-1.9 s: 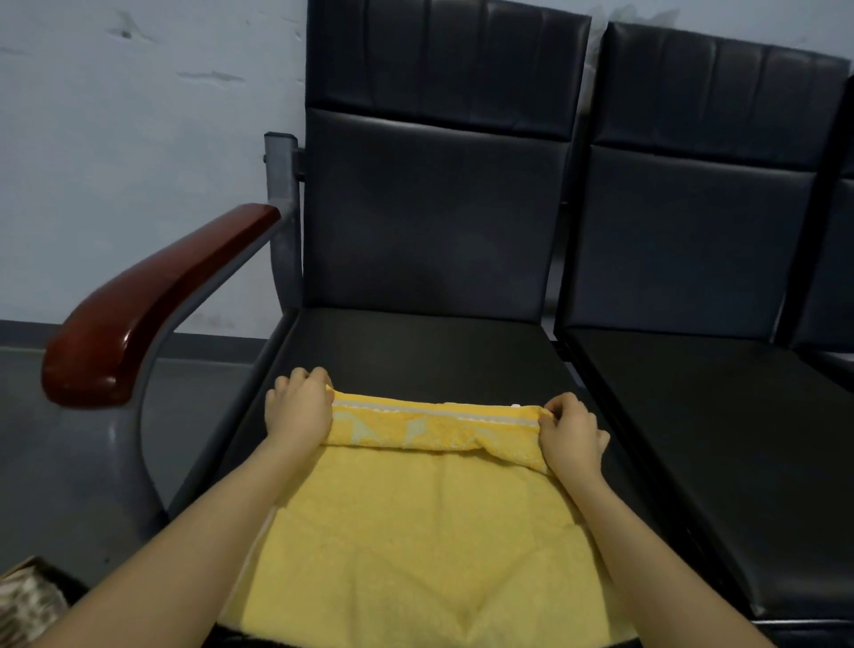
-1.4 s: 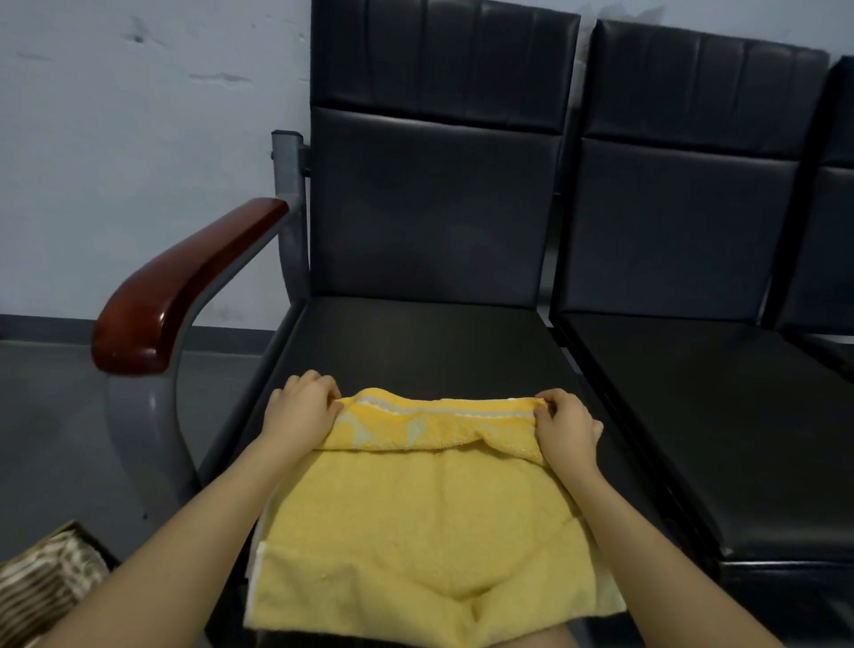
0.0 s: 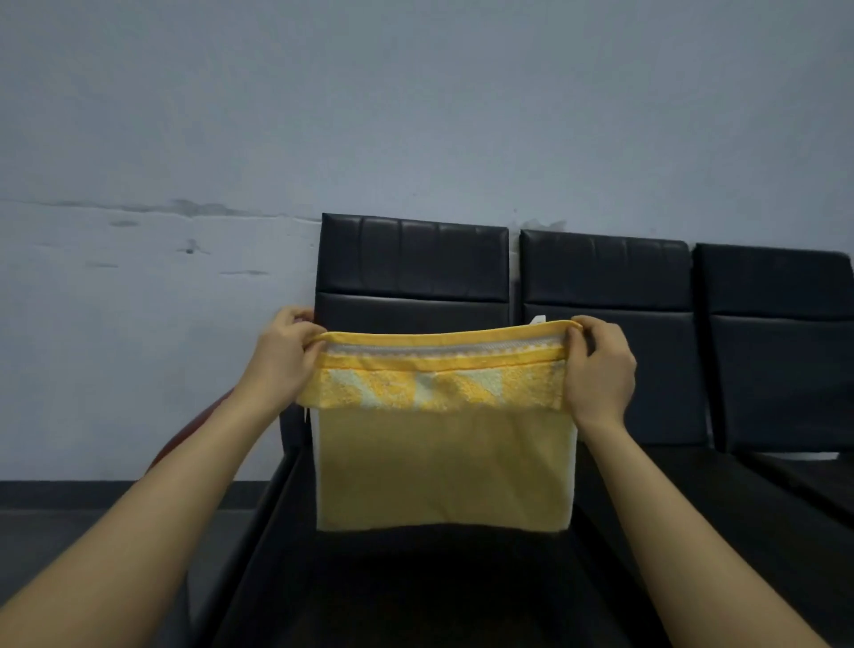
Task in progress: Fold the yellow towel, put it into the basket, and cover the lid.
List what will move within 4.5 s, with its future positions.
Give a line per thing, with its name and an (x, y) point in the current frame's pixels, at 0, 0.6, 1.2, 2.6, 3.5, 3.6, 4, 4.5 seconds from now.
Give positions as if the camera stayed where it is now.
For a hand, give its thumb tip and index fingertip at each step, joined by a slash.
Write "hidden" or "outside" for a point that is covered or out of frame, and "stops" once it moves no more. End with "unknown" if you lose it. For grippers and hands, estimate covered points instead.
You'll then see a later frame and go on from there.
yellow towel: (444, 430) (437, 436) (443, 447) (436, 530) (428, 549) (431, 562) (430, 600) (439, 596)
left hand: (319, 338)/(320, 328) (330, 331)/(326, 325) (346, 348)/(346, 344) (333, 475)/(331, 469) (408, 539)/(397, 508) (410, 552)/(398, 519) (379, 561)/(367, 530) (327, 574)/(327, 547)
right hand: (579, 326)/(575, 320) (584, 328)/(576, 321) (559, 355)/(554, 350) (529, 456)/(523, 452) (441, 532)/(438, 507) (441, 544)/(438, 518) (443, 573)/(441, 550) (415, 589)/(405, 555)

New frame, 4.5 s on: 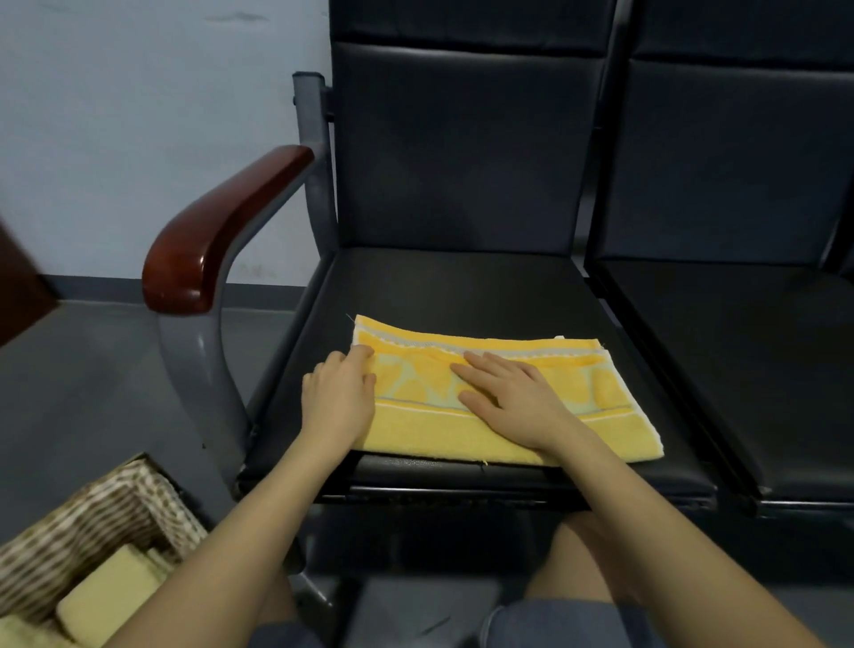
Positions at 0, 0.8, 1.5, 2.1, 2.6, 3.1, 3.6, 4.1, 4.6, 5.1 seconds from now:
yellow towel: (487, 395) (540, 378) (537, 368) (565, 383) (504, 377) (455, 362) (455, 364) (454, 356) (471, 355) (481, 336)
left hand: (370, 369)/(368, 345) (558, 294)/(557, 272) (505, 348)/(491, 314) (554, 376)/(554, 339) (504, 378)/(481, 334) (448, 365)/(429, 334) (435, 425)/(421, 390) (407, 377)/(405, 366) (411, 330)/(401, 339) (439, 311)/(419, 277)
right hand: (462, 388)/(452, 358) (574, 343)/(567, 342) (574, 361)/(585, 324) (623, 365)/(613, 337) (523, 357)/(531, 328) (474, 351)/(470, 340) (484, 421)/(484, 392) (492, 410)/(491, 383) (516, 347)/(517, 342) (522, 315)/(532, 308)

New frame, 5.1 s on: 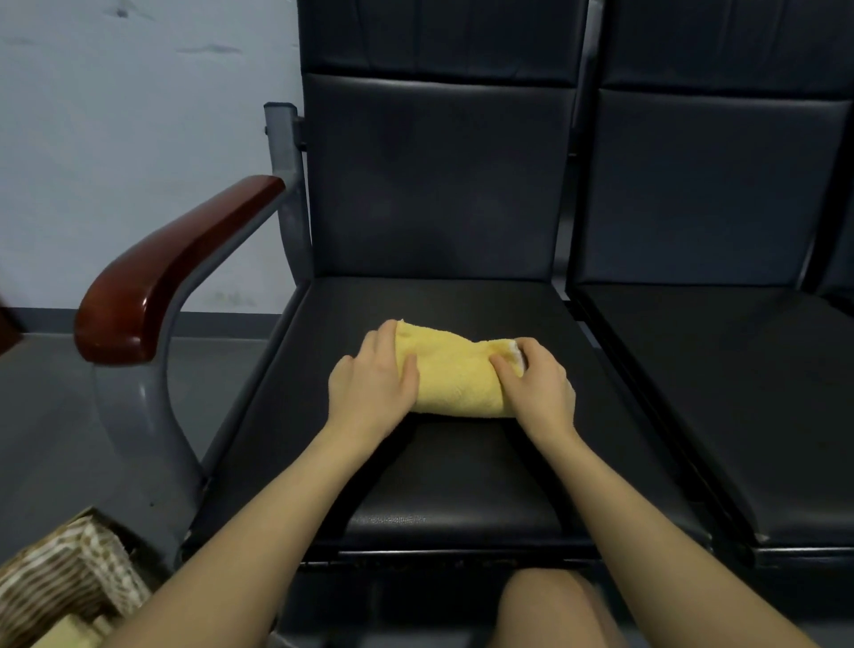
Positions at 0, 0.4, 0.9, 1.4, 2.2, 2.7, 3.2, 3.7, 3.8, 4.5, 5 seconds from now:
yellow towel: (456, 374) (457, 374) (450, 387) (426, 410) (414, 415) (103, 432) outside outside outside outside outside
left hand: (410, 350)/(389, 313) (433, 364)/(417, 348) (437, 369)/(429, 357) (408, 383)/(398, 359) (396, 392)/(400, 357) (83, 393)/(84, 340) outside outside outside outside outside
right hand: (499, 350)/(510, 341) (494, 355)/(504, 328) (480, 367)/(467, 367) (451, 398)/(449, 362) (443, 425)/(424, 405) (176, 441)/(133, 413) outside outside outside outside (18, 549)/(67, 517)

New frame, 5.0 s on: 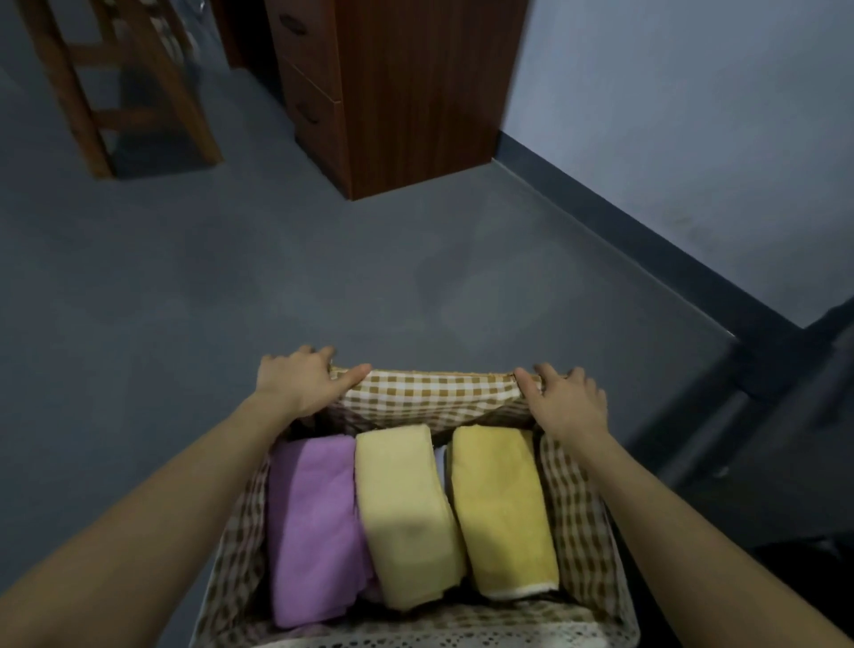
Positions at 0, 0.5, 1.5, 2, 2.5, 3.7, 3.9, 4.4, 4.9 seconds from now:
wicker basket with checkered lining: (414, 514) (414, 514) (414, 514) (414, 514) (428, 562) (464, 324) (501, 252) (606, 175) (569, 257)
woven basket lid: (430, 373) (430, 297) (452, 317) (454, 479) (428, 504) (470, 271) (514, 202) (624, 142) (583, 236)
left hand: (366, 366)/(332, 350) (361, 371)/(290, 282) (277, 229)/(180, 202) (258, 492)/(236, 479) (322, 508)/(255, 460) (392, 227)/(354, 227) (437, 142)/(397, 134) (565, 80)/(524, 77) (538, 203)/(522, 185)
right hand: (521, 369)/(539, 363) (517, 372)/(572, 327) (631, 270)/(732, 227) (664, 502)/(639, 478) (574, 505)/(596, 457) (584, 276)/(602, 271) (643, 215)/(663, 222) (732, 178)/(756, 188) (657, 262)/(679, 275)

